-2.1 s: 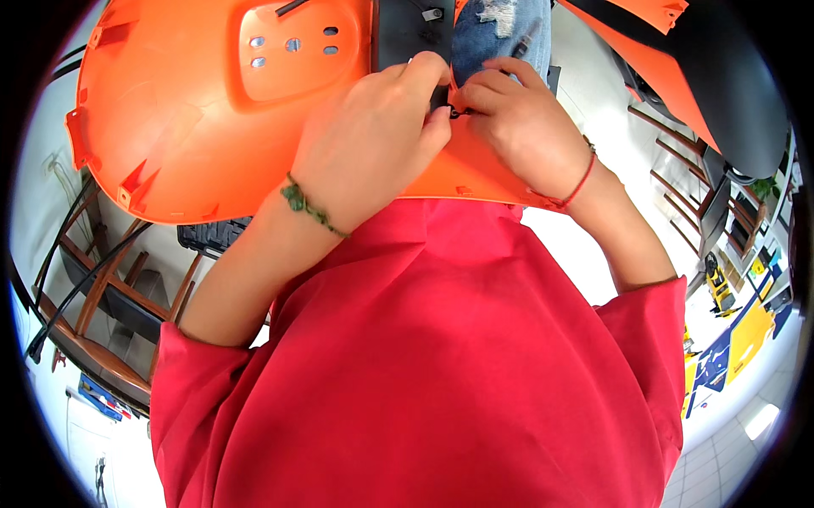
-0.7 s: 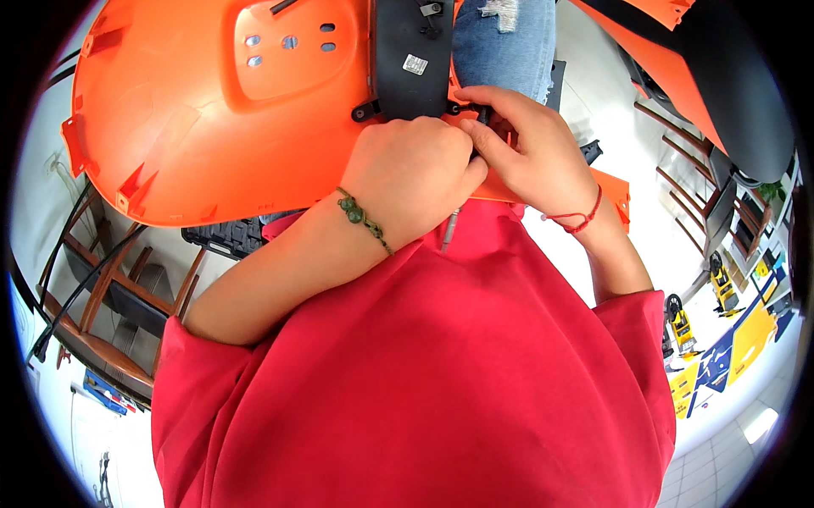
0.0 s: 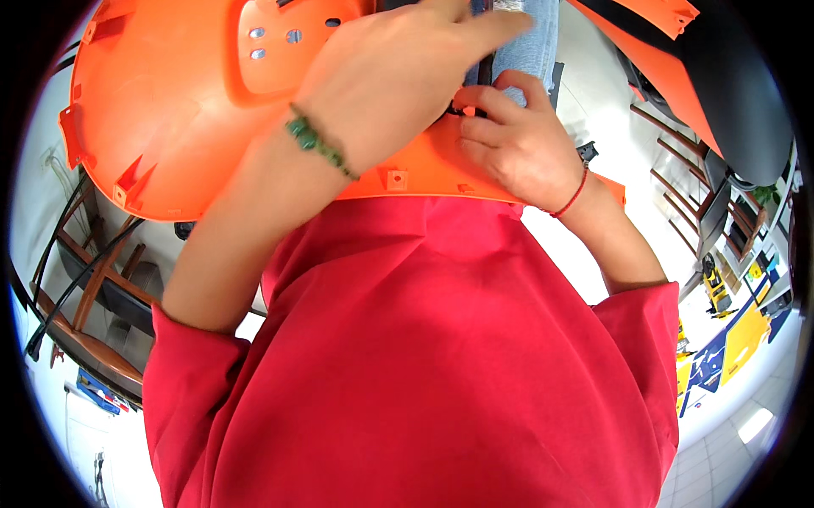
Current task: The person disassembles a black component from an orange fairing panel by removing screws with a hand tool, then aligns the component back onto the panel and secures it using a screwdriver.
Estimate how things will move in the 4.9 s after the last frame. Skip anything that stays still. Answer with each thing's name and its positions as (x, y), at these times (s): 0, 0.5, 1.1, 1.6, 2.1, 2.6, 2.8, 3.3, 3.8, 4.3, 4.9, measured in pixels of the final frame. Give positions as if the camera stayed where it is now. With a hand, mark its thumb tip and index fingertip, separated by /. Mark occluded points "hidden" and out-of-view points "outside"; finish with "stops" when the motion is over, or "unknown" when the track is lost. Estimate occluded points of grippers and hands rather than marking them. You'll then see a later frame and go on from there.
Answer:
black L-shaped screwdriver: (486, 66) (476, 115) (507, 122) (494, 61) (523, 72) (543, 89) (531, 84) (523, 88) (503, 72) (447, 157) (522, 161)
left hand: (462, 58)/(493, 23) (425, 119)/(411, 117) (465, 167)/(447, 158) (439, 91)/(442, 84) (459, 107)/(464, 98) (470, 111)/(472, 106) (463, 115)/(469, 106) (466, 111)/(475, 103) (459, 112)/(467, 104) (453, 246)/(494, 236) (462, 100)/(464, 88)
right hand: (479, 150)/(474, 143) (482, 144)/(494, 108) (495, 124)/(489, 96) (490, 143)/(493, 137) (497, 139)/(492, 124) (503, 153)/(507, 133) (497, 146)/(507, 130) (498, 125)/(524, 64) (496, 128)/(514, 70) (487, 132)/(468, 126) (516, 139)/(495, 109)

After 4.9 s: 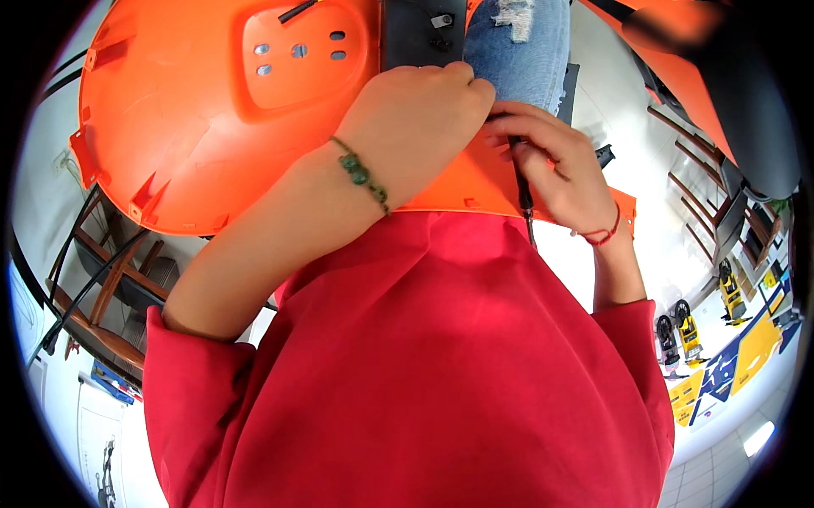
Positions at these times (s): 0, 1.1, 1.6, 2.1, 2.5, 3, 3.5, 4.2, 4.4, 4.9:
black L-shaped screwdriver: (523, 180) (599, 116) (593, 113) (596, 111) (599, 109) (594, 101) (606, 86) outside (535, 1) (502, 10)
left hand: (462, 118)/(463, 106) (475, 130)/(475, 126) (476, 130)/(475, 126) (447, 141)/(443, 135) (463, 130)/(458, 124) (458, 124)/(453, 119) (491, 147)/(484, 142) (466, 110)/(472, 141) (457, 105)/(466, 130) (458, 105)/(466, 127)
right hand: (518, 157)/(496, 127) (593, 129)/(586, 86) (585, 124)/(577, 82) unknown

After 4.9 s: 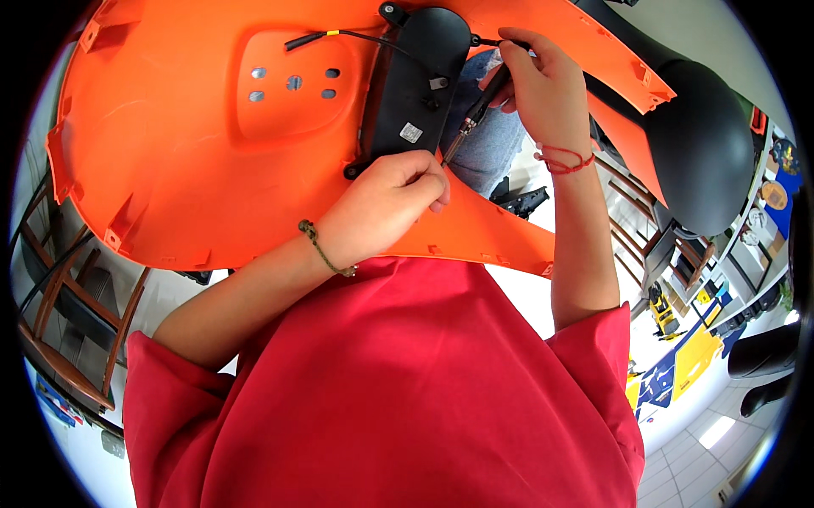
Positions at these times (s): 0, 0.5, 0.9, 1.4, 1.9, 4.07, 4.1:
black L-shaped screwdriver: (488, 94) (463, 57) (498, 15) (510, 16) (508, 18) (493, 95) (491, 94)
left hand: (440, 183)/(443, 201) (343, 109)/(346, 142) (333, 104)/(338, 135) (345, 107)/(347, 140) (350, 108)/(352, 141) (336, 103)/(336, 128) (336, 103)/(336, 128)
right hand: (507, 45)/(499, 38) (505, 29)/(486, 34) (524, 11)/(483, 11) (535, 25)/(497, 39) (533, 23)/(502, 47) (520, 44)/(501, 42) (519, 43)/(500, 42)

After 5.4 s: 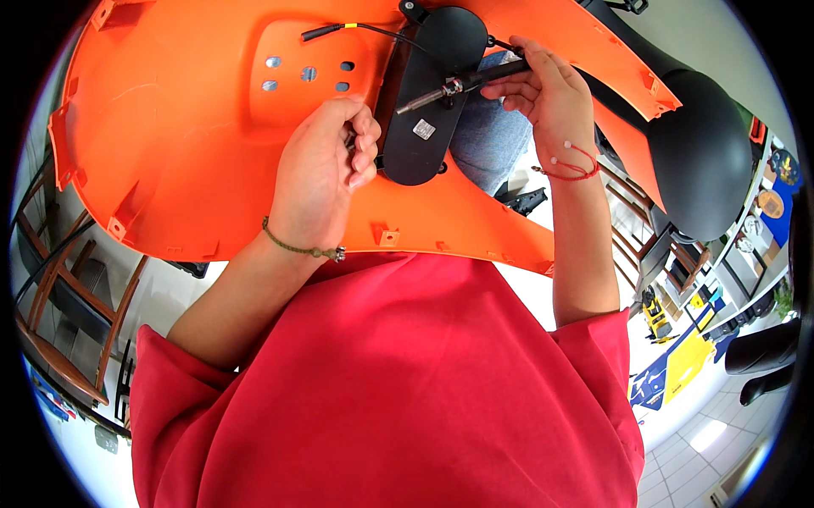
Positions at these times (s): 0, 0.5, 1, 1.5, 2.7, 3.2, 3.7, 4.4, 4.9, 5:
black L-shaped screwdriver: (483, 76) (495, 96) (529, 50) (568, 52) (559, 55) (554, 29) (552, 27) (513, 96) (501, 107) (502, 102)
right hand: (533, 44)/(507, 48) (517, 48)/(504, 44) (525, 53)/(525, 42) (534, 73)/(510, 47) (499, 56)/(497, 35) (524, 55)/(549, 21) (516, 52)/(553, 21) (538, 70)/(503, 65) (499, 97)/(495, 52) (495, 93)/(505, 51)

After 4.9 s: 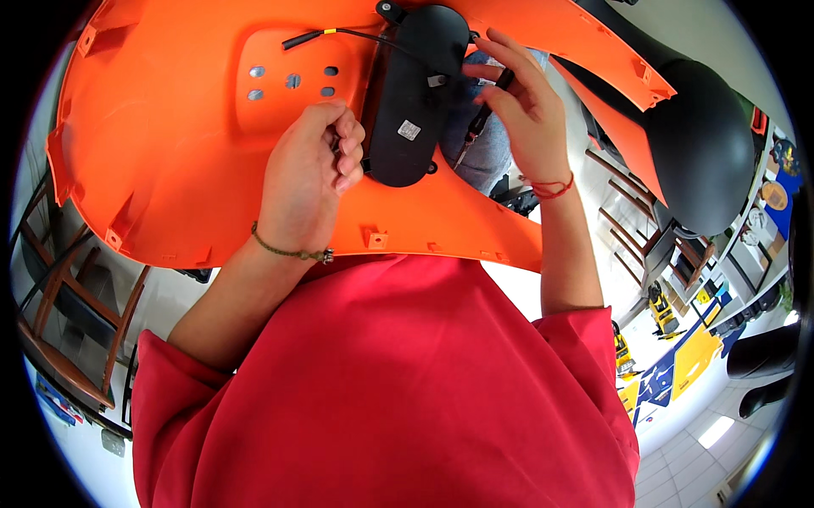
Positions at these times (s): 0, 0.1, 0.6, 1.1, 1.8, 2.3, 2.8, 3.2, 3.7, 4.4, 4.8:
black L-shaped screwdriver: (490, 102) (490, 97) (533, 56) (514, 21) (476, 88) (495, 93) (553, 41) (540, 101) (434, 138) (412, 151) (413, 153)
small silver screw: (474, 37) (474, 36) (470, 36) (462, 35) (465, 35) (475, 36) (482, 41) (502, 46) (502, 46) (478, 35) (476, 35)
right hand: (488, 93)/(480, 46) (483, 88)/(491, 46) (526, 66)/(506, 47) (503, 42)/(502, 17) (490, 64)/(464, 65) (492, 99)/(506, 53) (511, 57)/(478, 43) (539, 109)/(525, 83) (438, 152)/(419, 138) (479, 45)/(487, 41) (480, 42)/(496, 46)

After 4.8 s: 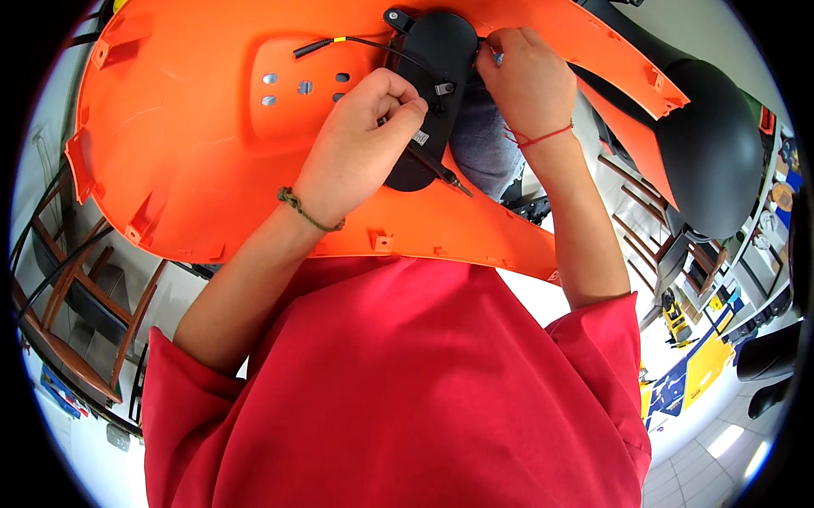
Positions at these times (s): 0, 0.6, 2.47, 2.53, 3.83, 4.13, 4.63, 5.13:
black L-shaped screwdriver: (422, 156) (419, 157) (423, 157) (421, 156) (413, 180) stops
small silver screw: (481, 41) (479, 40) (481, 40) (479, 40) (485, 44) (482, 42) (499, 49) (376, 118)
left hand: (417, 107)/(415, 110) (412, 103)/(408, 109) (400, 94)/(411, 103) (397, 93)/(409, 102) (389, 81)/(416, 89) (384, 81)/(412, 89) (376, 74)/(417, 83) (380, 80)/(419, 94)
right hand: (486, 48)/(502, 51) (483, 49)/(492, 48) (490, 47)/(488, 36) (489, 46)/(487, 36) (489, 50)/(498, 47) (490, 47)/(490, 38) (495, 68)/(494, 51) (450, 168)/(452, 152)

